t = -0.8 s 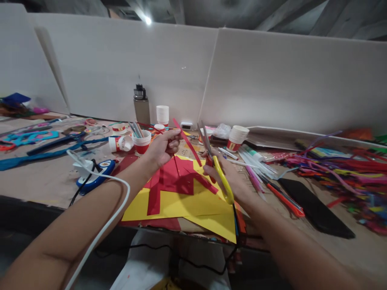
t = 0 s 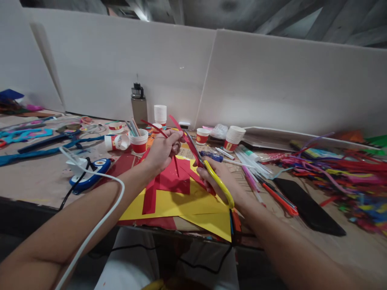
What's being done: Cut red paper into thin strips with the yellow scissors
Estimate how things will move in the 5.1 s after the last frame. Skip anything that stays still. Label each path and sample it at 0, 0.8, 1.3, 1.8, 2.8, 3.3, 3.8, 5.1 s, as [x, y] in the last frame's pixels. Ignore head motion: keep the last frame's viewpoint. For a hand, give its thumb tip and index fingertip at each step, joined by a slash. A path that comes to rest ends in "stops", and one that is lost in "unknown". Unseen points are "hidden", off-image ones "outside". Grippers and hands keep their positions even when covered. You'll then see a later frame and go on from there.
scissors with yellow and red handles: [204, 164] [204, 164] [203, 163] [204, 163] [204, 164] [204, 163] [204, 163] [227, 146]
red paper strip: [187, 139] [188, 141] [189, 144] [189, 145] [190, 143] [188, 141] [190, 142] [194, 151]
thin red paper strip: [171, 147] [171, 146] [170, 147] [172, 150] [173, 152] [174, 152] [174, 153] [180, 153]
left hand: [185, 133]/[180, 138] [185, 133]/[180, 137] [182, 133]/[178, 137] [180, 132]/[178, 136] [186, 135]/[182, 139] [186, 136]/[182, 140] [187, 135]/[182, 141] [192, 139]/[186, 144]
right hand: [197, 171]/[203, 174] [198, 171]/[198, 173] [197, 174]/[197, 174] [198, 172]/[194, 170] [195, 170]/[197, 172] [195, 169]/[196, 171] [195, 167]/[196, 172] [204, 155]/[218, 140]

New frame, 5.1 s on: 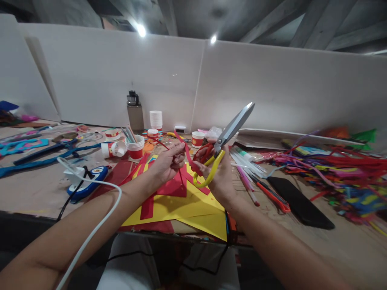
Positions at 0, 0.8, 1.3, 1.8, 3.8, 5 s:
scissors with yellow and red handles: [218, 149] [211, 127] [211, 136] [205, 139] [193, 162] [207, 153]
red paper strip: [188, 155] [199, 139] [202, 152] [194, 129] [175, 141] [187, 149]
thin red paper strip: [175, 158] [172, 160] [173, 148] [167, 160] [169, 159] [174, 158]
left hand: [186, 143]/[180, 149] [179, 139]/[178, 143] [189, 150]/[187, 155] [184, 143]/[179, 147] [175, 135]/[172, 141] [185, 144]/[181, 147]
right hand: [196, 159]/[209, 144] [193, 135]/[203, 123] [201, 150]/[199, 138] [198, 141]/[197, 142] [185, 165]/[189, 169] [193, 156]/[198, 151]

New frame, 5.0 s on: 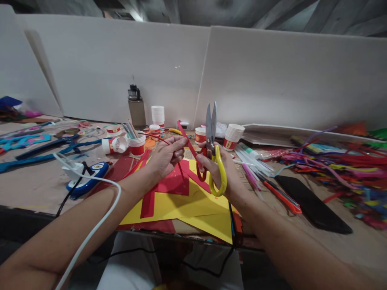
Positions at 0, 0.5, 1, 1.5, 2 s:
scissors with yellow and red handles: [212, 149] [199, 157] [197, 159] stops
red paper strip: [190, 145] [181, 137] stops
thin red paper strip: [175, 155] [168, 151] [170, 151] [171, 154] [172, 154]
left hand: [187, 140]/[183, 143] [177, 132]/[174, 134] [180, 134]/[177, 136] stops
right hand: [196, 153]/[201, 148] [191, 160]/[197, 168] [190, 163]/[195, 170] stops

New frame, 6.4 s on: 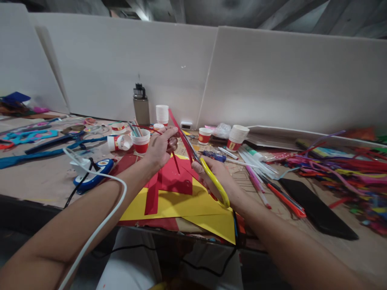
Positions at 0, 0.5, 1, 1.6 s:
scissors with yellow and red handles: [201, 162] [201, 161] [200, 160] [211, 154]
red paper strip: [181, 135] [185, 138] [183, 137] [191, 144]
thin red paper strip: [172, 149] [174, 150] [172, 149] [178, 155]
left hand: [180, 129]/[174, 132] [183, 130]/[178, 133] [179, 128]/[173, 133] [189, 136]/[181, 142]
right hand: [192, 166]/[200, 174] [193, 164]/[197, 171] [194, 161]/[195, 168] [198, 157]/[197, 153]

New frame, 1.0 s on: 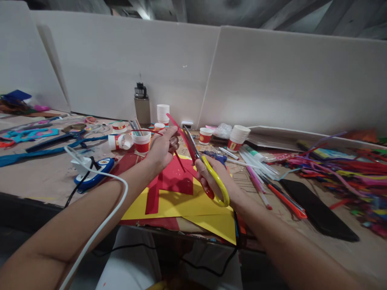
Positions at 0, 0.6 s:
scissors with yellow and red handles: [201, 160] [212, 154]
red paper strip: [184, 137] [192, 144]
thin red paper strip: [173, 148] [179, 154]
left hand: [180, 127]/[174, 133] [190, 136]/[182, 142]
right hand: [195, 161]/[196, 168] [199, 157]/[199, 153]

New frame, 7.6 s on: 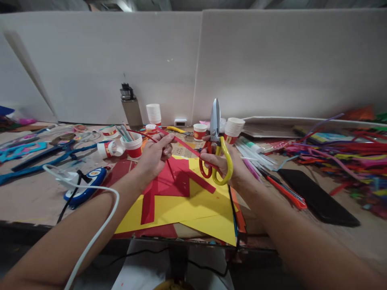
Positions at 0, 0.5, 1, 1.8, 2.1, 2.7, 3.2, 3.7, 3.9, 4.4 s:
scissors with yellow and red handles: [216, 143] [220, 142] [220, 145] [219, 146] [224, 144] [239, 132] [227, 137] [210, 147] [204, 153] [211, 150]
red paper strip: [184, 146] [189, 146] [189, 146] [189, 147] [192, 143] [201, 150] [207, 150] [187, 149] [188, 150] [191, 153]
thin red paper strip: [164, 153] [170, 155] [171, 155] [175, 158] [169, 155] [164, 141] [185, 151] [167, 150] [167, 150] [171, 152]
left hand: [175, 135]/[167, 140] [178, 136]/[172, 143] [181, 140]/[176, 144] [187, 143]/[179, 148] [176, 136]/[172, 140] [182, 137]/[181, 140] [199, 160]/[193, 161] [181, 137]/[175, 140] [178, 137]/[174, 139] [182, 140]/[179, 144]
right hand: [201, 153]/[205, 142] [204, 151]/[209, 142] [204, 151]/[208, 146] [203, 152]/[207, 141] [209, 148]/[214, 140] [227, 142]/[222, 126] [218, 141]/[214, 136] [204, 155]/[203, 153] [197, 161]/[197, 157] [198, 158]/[201, 150]

